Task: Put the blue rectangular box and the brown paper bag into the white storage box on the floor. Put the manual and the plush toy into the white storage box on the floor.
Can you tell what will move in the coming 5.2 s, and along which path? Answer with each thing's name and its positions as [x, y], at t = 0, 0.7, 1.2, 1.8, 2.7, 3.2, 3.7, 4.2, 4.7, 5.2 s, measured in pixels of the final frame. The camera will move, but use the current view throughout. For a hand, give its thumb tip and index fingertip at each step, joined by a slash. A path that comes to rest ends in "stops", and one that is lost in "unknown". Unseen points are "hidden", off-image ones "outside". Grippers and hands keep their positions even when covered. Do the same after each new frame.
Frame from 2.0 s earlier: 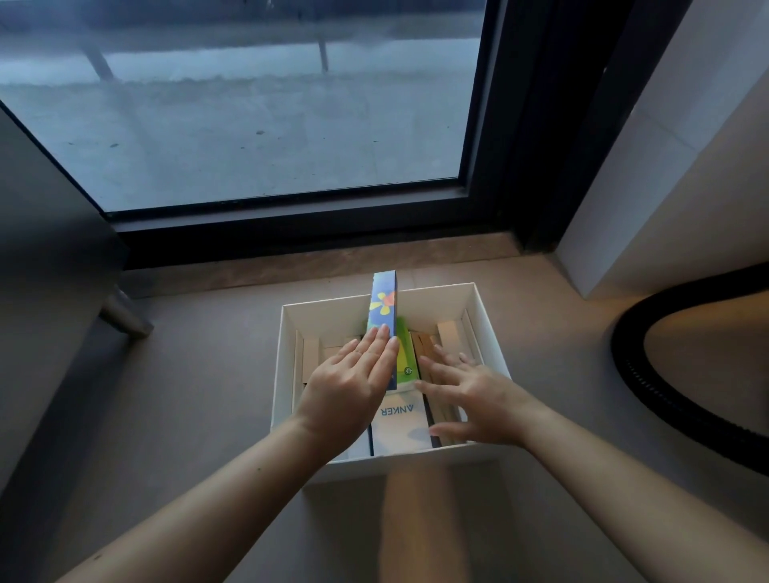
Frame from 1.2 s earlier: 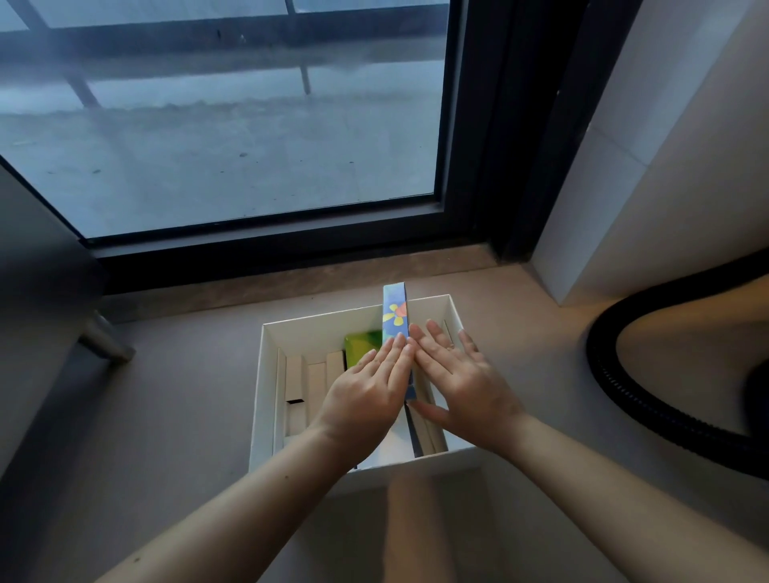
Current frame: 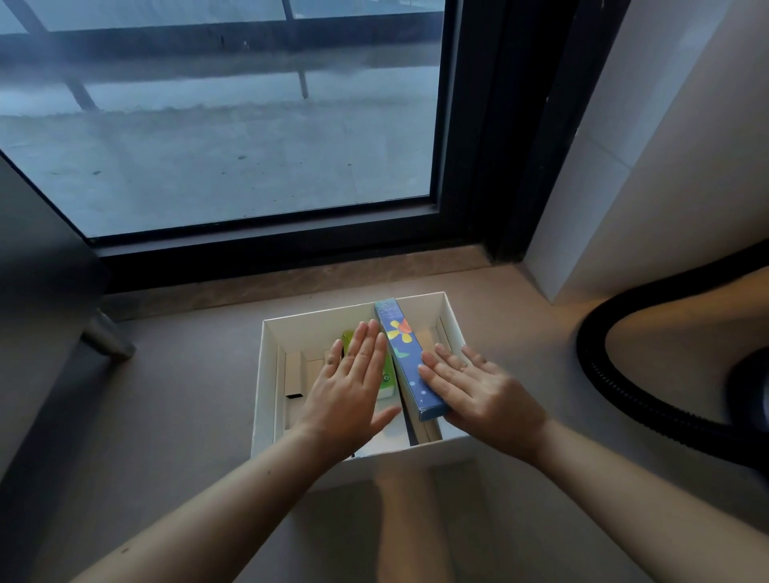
blue rectangular box with flower print: [410, 358] [413, 373] [426, 373] [419, 377] [414, 387] stops
left hand: [394, 412]/[373, 341] [376, 418]/[356, 352] [382, 412]/[364, 350] [369, 418]/[351, 355] [377, 385]/[360, 329] [346, 260]/[320, 202] outside unknown
right hand: [441, 398]/[428, 364] [451, 413]/[429, 383] [469, 428]/[442, 388] [441, 402]/[417, 363] [398, 351]/[393, 305] [384, 218]/[386, 168] unknown

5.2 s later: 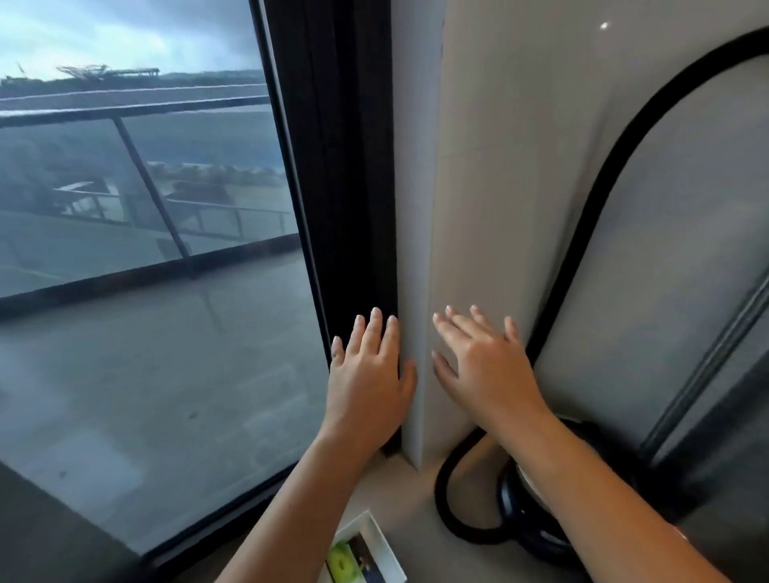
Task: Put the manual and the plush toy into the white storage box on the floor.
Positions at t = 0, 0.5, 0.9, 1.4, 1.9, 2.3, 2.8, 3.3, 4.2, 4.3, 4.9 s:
left hand: [411, 351]/[390, 307] [596, 438]/[585, 371] outside unknown
right hand: [429, 344]/[432, 301] [618, 441]/[637, 380] outside unknown

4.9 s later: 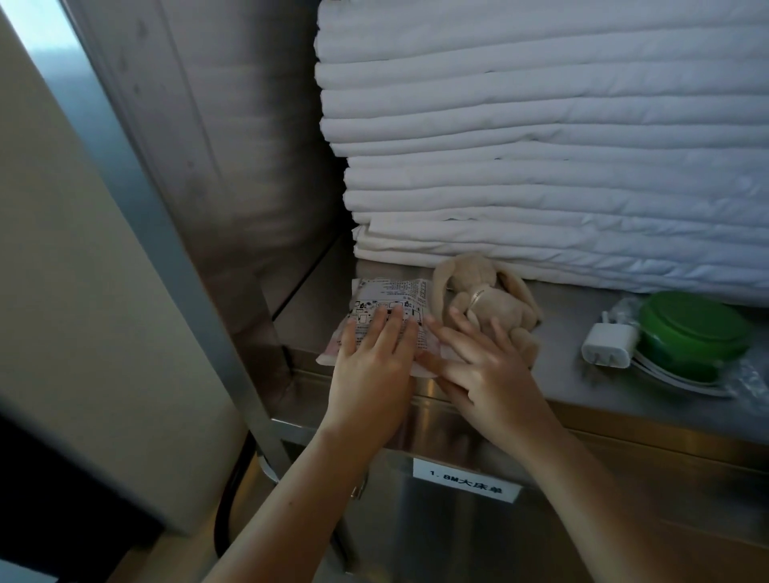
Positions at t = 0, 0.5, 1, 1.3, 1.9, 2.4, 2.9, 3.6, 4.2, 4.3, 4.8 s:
white and pink printed pouch (manual): [382, 322] [386, 321] [384, 320] [382, 327] [382, 332] [382, 332] [383, 337] [383, 340] [383, 345] [383, 347] [384, 366]
beige plush bunny: [487, 307] [487, 307] [484, 305] [492, 321] [497, 340] [503, 343] [493, 345] [490, 348] [496, 351] [502, 351] [521, 353]
left hand: [398, 379]/[400, 332] [396, 363]/[411, 311] [396, 351]/[414, 301] [375, 400]/[398, 345] [392, 374]/[411, 319] [398, 370]/[412, 317] [376, 406]/[399, 350] [376, 411]/[398, 352] [380, 408]/[403, 350] [378, 405]/[403, 350] [406, 398]/[417, 349]
right hand: [440, 382]/[418, 354] [466, 363]/[462, 321] [470, 343]/[468, 306] [467, 358]/[470, 321] [463, 424]/[456, 331] [450, 442]/[443, 350] [480, 406]/[456, 326] [481, 396]/[444, 327] [487, 372]/[450, 345] [486, 369]/[453, 347] [492, 381]/[471, 360]

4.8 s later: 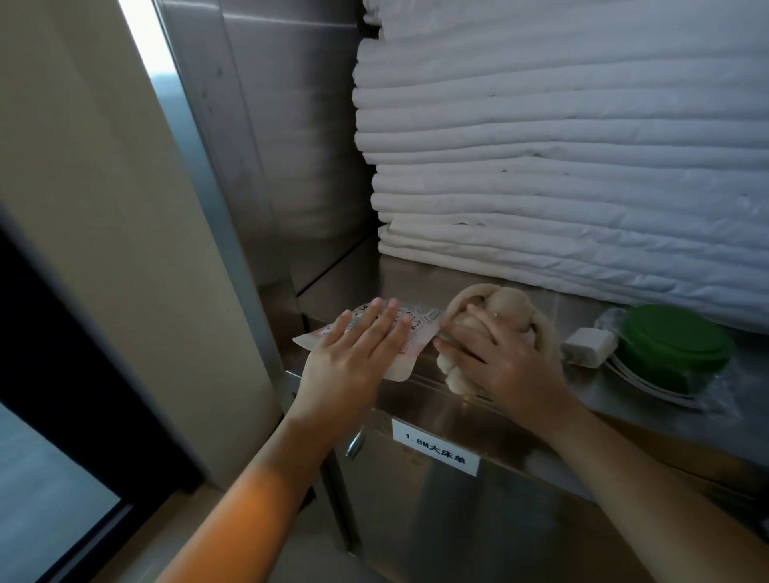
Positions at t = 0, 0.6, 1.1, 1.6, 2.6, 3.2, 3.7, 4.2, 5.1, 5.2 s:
white and pink printed pouch (manual): [375, 337] [260, 417] outside outside outside outside outside outside outside outside
beige plush bunny: [491, 339] [412, 368] [214, 482] outside outside [28, 549] outside outside outside outside
left hand: [379, 355]/[395, 319] [270, 400]/[282, 352] [43, 553]/[67, 497] outside outside unknown
right hand: [463, 360]/[446, 339] [378, 386]/[361, 366] [203, 515]/[143, 500] outside outside unknown

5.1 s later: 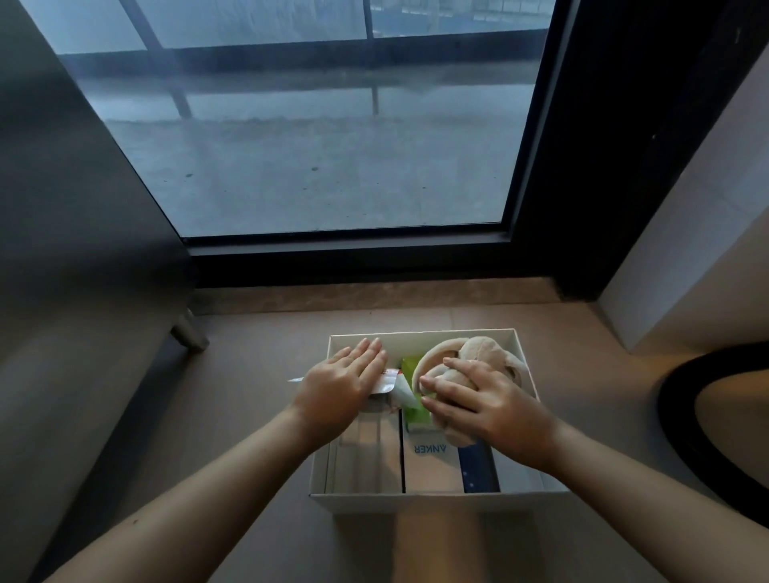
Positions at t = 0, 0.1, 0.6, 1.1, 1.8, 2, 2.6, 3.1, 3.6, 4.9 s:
white and pink printed pouch (manual): [370, 387] [372, 379] [363, 395] [370, 405] [374, 445] stops
beige plush bunny: [465, 383] [468, 382] [469, 394] [469, 401] [451, 394] [421, 396] [380, 396] [390, 390] stops
left hand: [355, 395]/[372, 361] [354, 386]/[373, 353] [361, 449]/[386, 403] [382, 431]/[399, 392] [387, 426]/[379, 364] [350, 436]/[336, 383] [332, 429]/[319, 378] [346, 427]/[335, 375] [342, 439]/[331, 386] [424, 292]/[395, 241]
right hand: [457, 415]/[428, 397] [458, 411]/[431, 394] [458, 423]/[434, 406] [457, 430]/[434, 416] [443, 426]/[419, 416] [407, 425]/[383, 419] [378, 440]/[342, 440] [368, 455]/[345, 399] [367, 452]/[339, 406] [454, 316]/[451, 262]

